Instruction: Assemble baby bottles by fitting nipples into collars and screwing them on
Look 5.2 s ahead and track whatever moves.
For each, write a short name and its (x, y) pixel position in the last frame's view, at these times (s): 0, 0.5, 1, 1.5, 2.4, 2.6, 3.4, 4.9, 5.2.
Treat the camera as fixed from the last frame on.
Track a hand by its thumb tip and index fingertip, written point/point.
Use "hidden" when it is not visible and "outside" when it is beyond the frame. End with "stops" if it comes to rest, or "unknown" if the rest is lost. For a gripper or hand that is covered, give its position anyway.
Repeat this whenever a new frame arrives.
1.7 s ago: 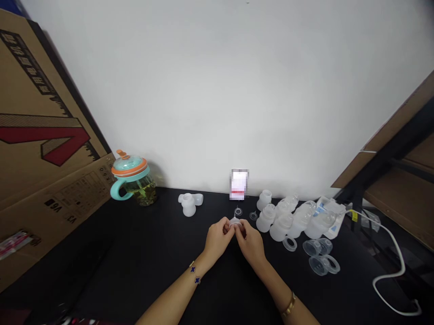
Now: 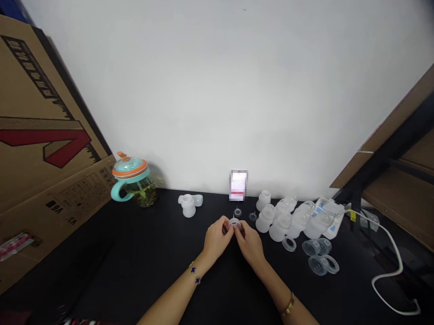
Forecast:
right hand: (236, 226)/(236, 231) (236, 225)/(237, 232) (236, 226)/(237, 233) (235, 226)/(238, 235) (237, 224)/(234, 226) (238, 223)/(234, 224) (237, 225)/(234, 223) (232, 230)/(229, 221) (232, 229)/(229, 220)

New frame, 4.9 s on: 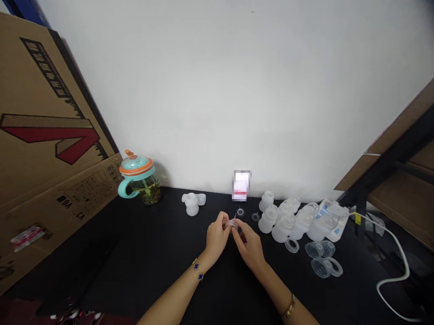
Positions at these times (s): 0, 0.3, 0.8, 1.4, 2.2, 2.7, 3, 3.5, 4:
translucent collar with clear nipple: (232, 223) (232, 223) (234, 227) (243, 229) (240, 227) (241, 227) (240, 227) (240, 228) (238, 221)
left hand: (230, 223)/(228, 224) (229, 223)/(228, 223) (238, 224)/(234, 229) (245, 228)/(247, 238) (242, 226)/(243, 236) (244, 226)/(245, 237) (244, 227)/(245, 237) (244, 227)/(244, 237) (237, 221)/(239, 229)
right hand: (235, 229)/(232, 221) (235, 229)/(232, 219) (240, 221)/(237, 219) (248, 217)/(243, 218) (246, 219)/(240, 218) (245, 219)/(241, 218) (245, 219)/(240, 217) (245, 219)/(240, 218) (244, 219)/(241, 213)

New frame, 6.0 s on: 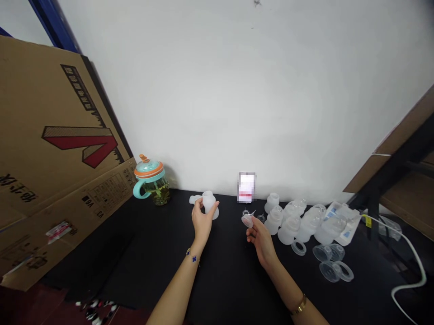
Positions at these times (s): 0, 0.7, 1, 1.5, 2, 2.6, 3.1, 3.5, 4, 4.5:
frosted plastic baby bottle: (210, 205) (231, 222) (233, 224) (234, 223) (235, 222) (234, 222) (234, 222) (234, 222) (234, 224) (238, 238)
left hand: (217, 202)/(207, 199) (232, 211)/(235, 216) (227, 211)/(238, 216) (232, 213)/(237, 215) (230, 210)/(238, 213) (232, 212)/(238, 213) (232, 212)/(237, 213) (232, 212)/(238, 213) (232, 212)/(237, 216) (240, 219)/(248, 229)

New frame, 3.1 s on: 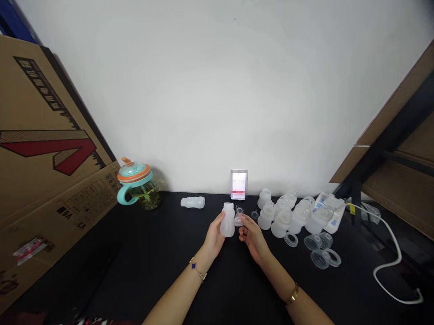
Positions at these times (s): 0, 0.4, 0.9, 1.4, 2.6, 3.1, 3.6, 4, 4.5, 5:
frosted plastic baby bottle: (228, 220) (228, 220) (228, 223) (232, 236) (237, 235) stops
left hand: (225, 211)/(231, 211) (225, 211)/(231, 211) (225, 211)/(231, 214) (233, 217)/(242, 226) (236, 218)/(243, 221) (236, 217)/(242, 223) (237, 221)/(241, 223) stops
right hand: (242, 217)/(239, 215) (241, 217)/(239, 215) (246, 213)/(242, 218) (250, 212)/(243, 216) (247, 214)/(242, 213) stops

